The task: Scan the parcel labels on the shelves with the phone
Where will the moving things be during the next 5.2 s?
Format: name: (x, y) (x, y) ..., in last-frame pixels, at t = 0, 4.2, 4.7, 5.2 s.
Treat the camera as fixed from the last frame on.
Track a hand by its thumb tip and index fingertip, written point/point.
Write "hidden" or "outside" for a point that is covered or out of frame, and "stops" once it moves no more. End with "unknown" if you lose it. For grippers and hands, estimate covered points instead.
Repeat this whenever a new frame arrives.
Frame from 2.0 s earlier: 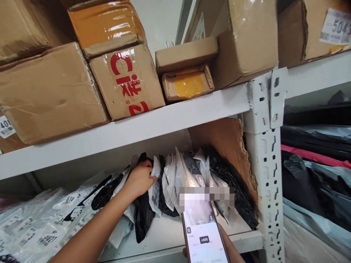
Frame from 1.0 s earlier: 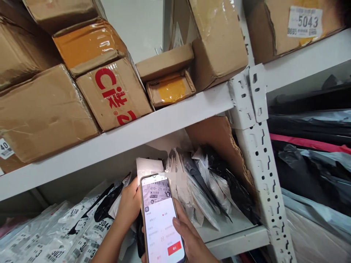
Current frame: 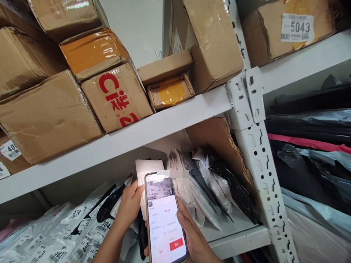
smartphone: (165, 219) (171, 181) (171, 180) (172, 187)
black plastic mailer: (141, 226) (141, 226) (140, 213) (146, 207)
right hand: (176, 210)/(161, 192) (172, 175)/(165, 174) (168, 175)/(161, 176) (165, 184)/(168, 178)

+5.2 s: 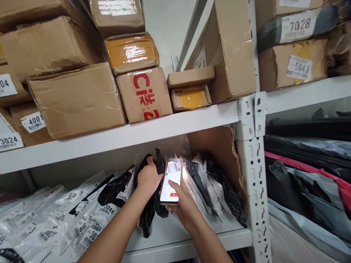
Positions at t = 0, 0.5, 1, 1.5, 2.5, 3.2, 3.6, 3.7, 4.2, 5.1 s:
smartphone: (172, 183) (172, 184) (172, 211) (170, 209) (172, 210) (168, 215) (167, 220) (169, 219) (172, 224) (176, 226)
black plastic mailer: (149, 196) (153, 190) (150, 189) (148, 190) (150, 192) (148, 192) (149, 192) (150, 191) (149, 192) (152, 193)
left hand: (162, 173)/(155, 165) (148, 172)/(150, 174) (147, 171)/(148, 179) (147, 172)/(146, 181) stops
right hand: (167, 179)/(168, 174) (168, 179)/(170, 174) (177, 204)/(166, 192) (183, 196)/(169, 185) (178, 198)/(166, 190) (169, 226)/(164, 196) (175, 253)/(167, 193) (173, 247)/(168, 193) (181, 215)/(168, 197) (179, 260)/(175, 202)

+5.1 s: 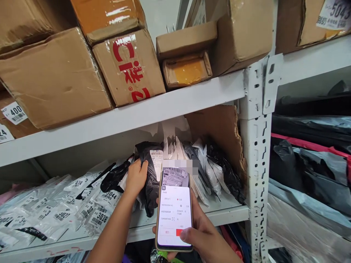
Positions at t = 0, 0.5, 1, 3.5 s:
smartphone: (175, 207) (189, 208) (203, 208) (169, 188)
left hand: (146, 160)/(146, 167) (147, 159)/(144, 168) (148, 159)/(145, 167) (155, 165)/(155, 163)

